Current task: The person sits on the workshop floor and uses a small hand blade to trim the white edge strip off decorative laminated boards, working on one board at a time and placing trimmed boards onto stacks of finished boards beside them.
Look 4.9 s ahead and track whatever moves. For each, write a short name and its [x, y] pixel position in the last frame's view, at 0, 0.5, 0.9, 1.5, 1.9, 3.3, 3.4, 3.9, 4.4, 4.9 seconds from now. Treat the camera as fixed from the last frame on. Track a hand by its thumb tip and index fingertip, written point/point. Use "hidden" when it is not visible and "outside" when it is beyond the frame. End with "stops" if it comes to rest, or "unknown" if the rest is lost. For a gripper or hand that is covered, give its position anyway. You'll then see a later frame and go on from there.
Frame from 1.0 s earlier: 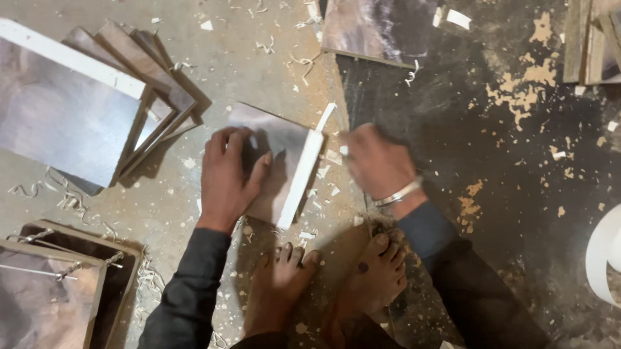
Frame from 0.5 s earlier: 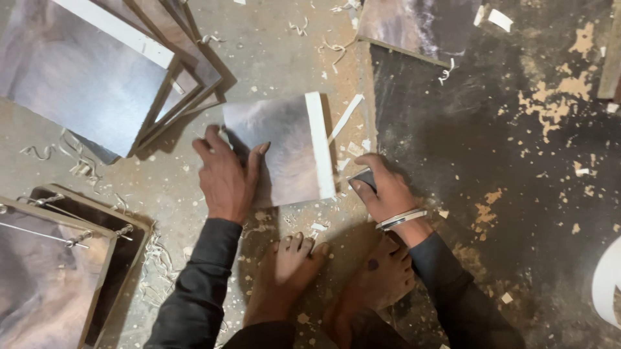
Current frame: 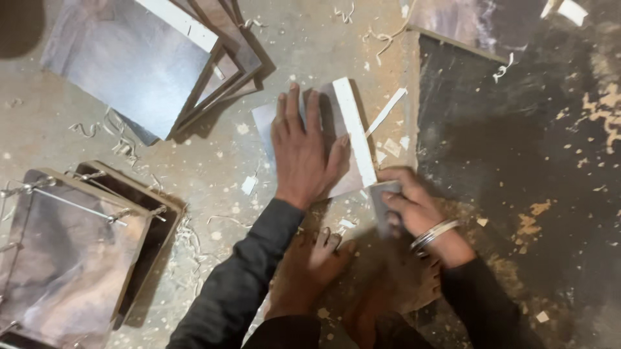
flat grey metal hand blade: [388, 219] [375, 230] [375, 228] [370, 227] [388, 235] [403, 222] [402, 222] [387, 222] stops
left hand: [340, 134]/[308, 93] [350, 134]/[316, 91] [355, 131]/[329, 87] [357, 133]/[336, 87] [358, 130]/[337, 86] [357, 130]/[335, 86] [357, 130]/[335, 85] [358, 131]/[340, 85] stops
right hand: [384, 196]/[380, 180] [377, 195]/[380, 183] [378, 189]/[382, 180] [378, 189]/[380, 180] [380, 195]/[380, 184] [387, 183]/[385, 177] [386, 182]/[384, 176] [373, 181]/[376, 161] [377, 186]/[378, 178] [373, 178]/[380, 170]

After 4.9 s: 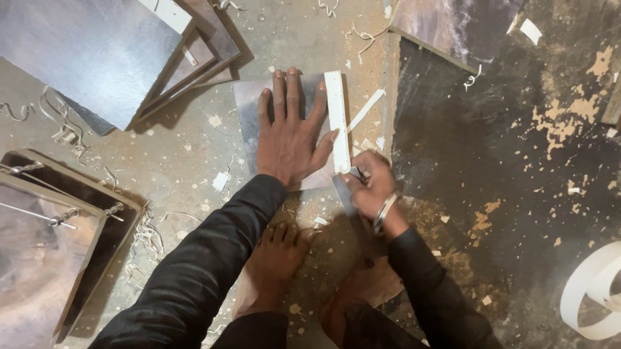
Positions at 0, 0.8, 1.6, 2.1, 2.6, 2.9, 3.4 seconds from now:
flat grey metal hand blade: [357, 213] [364, 201] [361, 194] [359, 182] [360, 171] [364, 176] [364, 144]
left hand: [333, 129]/[318, 83] [333, 129]/[321, 84] [321, 130]/[324, 88] [309, 126]/[325, 86] [307, 133]/[323, 87] [304, 129]/[322, 87] [311, 123]/[324, 86]
right hand: [344, 174]/[352, 167] [352, 166]/[347, 151] [349, 163]/[348, 154] [349, 156]/[349, 146] [349, 144]/[349, 132] [351, 149]/[349, 134] [350, 109]/[348, 100]

